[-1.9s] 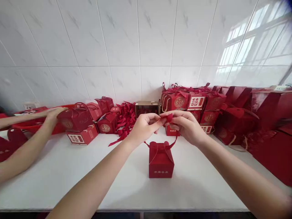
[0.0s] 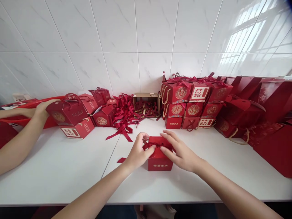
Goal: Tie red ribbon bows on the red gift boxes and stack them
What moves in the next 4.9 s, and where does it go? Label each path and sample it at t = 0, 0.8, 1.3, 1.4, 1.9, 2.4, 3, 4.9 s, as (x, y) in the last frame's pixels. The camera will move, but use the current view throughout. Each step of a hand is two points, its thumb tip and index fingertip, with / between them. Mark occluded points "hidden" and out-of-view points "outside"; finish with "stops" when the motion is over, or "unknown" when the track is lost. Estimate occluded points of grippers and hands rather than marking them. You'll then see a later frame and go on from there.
red gift box with gold lettering: (160, 156) (161, 158) (161, 165) (161, 165) (160, 165) (159, 162) (158, 156) (173, 129)
red satin ribbon: (156, 145) (159, 144) (163, 148) (164, 147) (159, 152) (158, 151) (159, 146) (174, 122)
left hand: (153, 145)/(149, 140) (153, 145)/(155, 149) (156, 151)/(166, 146) (156, 151)/(167, 150) (158, 155)/(155, 156) (152, 143)/(147, 150) (149, 133)/(149, 140) (123, 133)/(122, 125)
right hand: (164, 149)/(160, 135) (174, 139)/(176, 147) (162, 151)/(164, 155) (165, 151)/(168, 154) (166, 156)/(169, 156) (175, 154)/(177, 156) (167, 164)/(167, 148) unknown

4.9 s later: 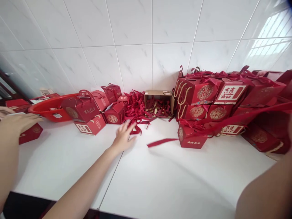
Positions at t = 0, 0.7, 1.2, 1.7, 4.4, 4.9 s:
red gift box with red rope handle: (81, 108) (93, 115) (164, 177) (166, 183) (171, 194) outside
red satin ribbon: hidden hidden (219, 193) (218, 198) (212, 189) outside
left hand: (133, 133)/(132, 124) (101, 128)/(72, 109) (157, 204)/(148, 154) (149, 183)/(166, 161) unknown

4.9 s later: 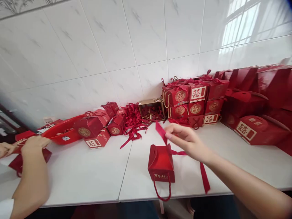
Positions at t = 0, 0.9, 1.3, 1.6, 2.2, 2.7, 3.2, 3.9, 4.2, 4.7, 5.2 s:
red satin ribbon: (187, 154) (172, 164) (174, 164) (176, 163) (161, 158) (162, 151) (165, 155) (165, 154) (165, 154) (163, 152) (162, 153)
right hand: (167, 134)/(169, 141) (158, 150)/(164, 156) (157, 150)/(161, 157) (154, 150)/(158, 157) (169, 149)/(176, 156) (181, 141)/(189, 141) (183, 149)/(191, 148) (187, 152)/(191, 152) (181, 166)/(186, 178) (192, 142)/(191, 139) (195, 144)/(195, 144)

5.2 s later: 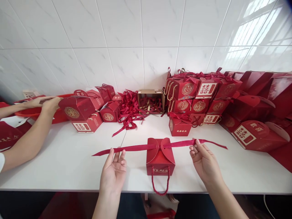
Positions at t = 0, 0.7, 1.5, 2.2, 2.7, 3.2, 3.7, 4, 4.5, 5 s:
red gift box with red rope handle: (160, 157) (160, 157) (160, 157) (160, 157) (160, 157) (159, 156) (165, 160) (168, 158) stops
red satin ribbon: (160, 146) (161, 140) (164, 110) (160, 144) (160, 147) (159, 147) (162, 145) (167, 145) (167, 145) (168, 147)
left hand: (115, 150)/(114, 150) (147, 94)/(146, 97) (163, 111)/(163, 105) (120, 138)/(120, 126) (145, 148)/(142, 142) (141, 145)/(141, 148) (160, 147)/(164, 151) (158, 148)/(167, 142) (161, 148)/(168, 150) (162, 148)/(159, 148)
right hand: (196, 141)/(196, 142) (188, 100)/(184, 105) (172, 109)/(163, 111) (208, 136)/(205, 135) (178, 144)/(175, 139) (178, 148)/(184, 151) (164, 147)/(166, 152) (165, 147)/(165, 150) (169, 149)/(174, 146) (176, 149)/(177, 144)

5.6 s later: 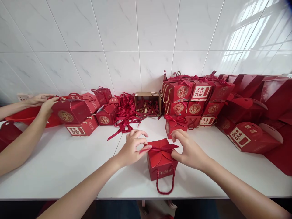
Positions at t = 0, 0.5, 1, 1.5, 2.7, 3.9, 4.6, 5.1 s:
red gift box with red rope handle: (162, 160) (171, 167) (204, 134) (199, 127) (188, 123) stops
red satin ribbon: (162, 149) (167, 151) (204, 126) (198, 119) (194, 119) stops
red gift box with gold emblem: (72, 113) (72, 113) (72, 113) (72, 113) (72, 113) (72, 113) (72, 113) (92, 114)
red satin ribbon: hidden hidden hidden hidden (128, 125) (144, 121) (173, 109) (178, 119)
left hand: (150, 146)/(145, 152) (159, 151)/(159, 150) (157, 156)/(156, 144) (175, 139)/(174, 129) (127, 133)/(127, 134) (124, 130)/(123, 132) (115, 126)/(112, 129) unknown
right hand: (176, 151)/(175, 145) (175, 180)/(168, 152) (205, 135)/(202, 128) (198, 129)/(195, 122) (133, 133)/(134, 140) (160, 114)/(159, 112) (210, 82)/(199, 75) unknown

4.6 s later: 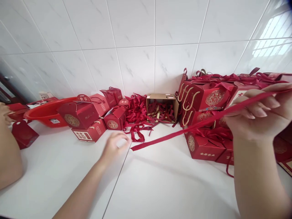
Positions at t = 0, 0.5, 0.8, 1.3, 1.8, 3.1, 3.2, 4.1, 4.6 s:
red gift box with gold emblem: (78, 115) (98, 120) (111, 123) (168, 167) (170, 165) (169, 161) (171, 161) (181, 170) (178, 171)
red satin ribbon: (205, 122) (216, 141) (225, 157) (247, 194) (224, 184) (208, 187) (207, 187) (196, 171) (196, 170)

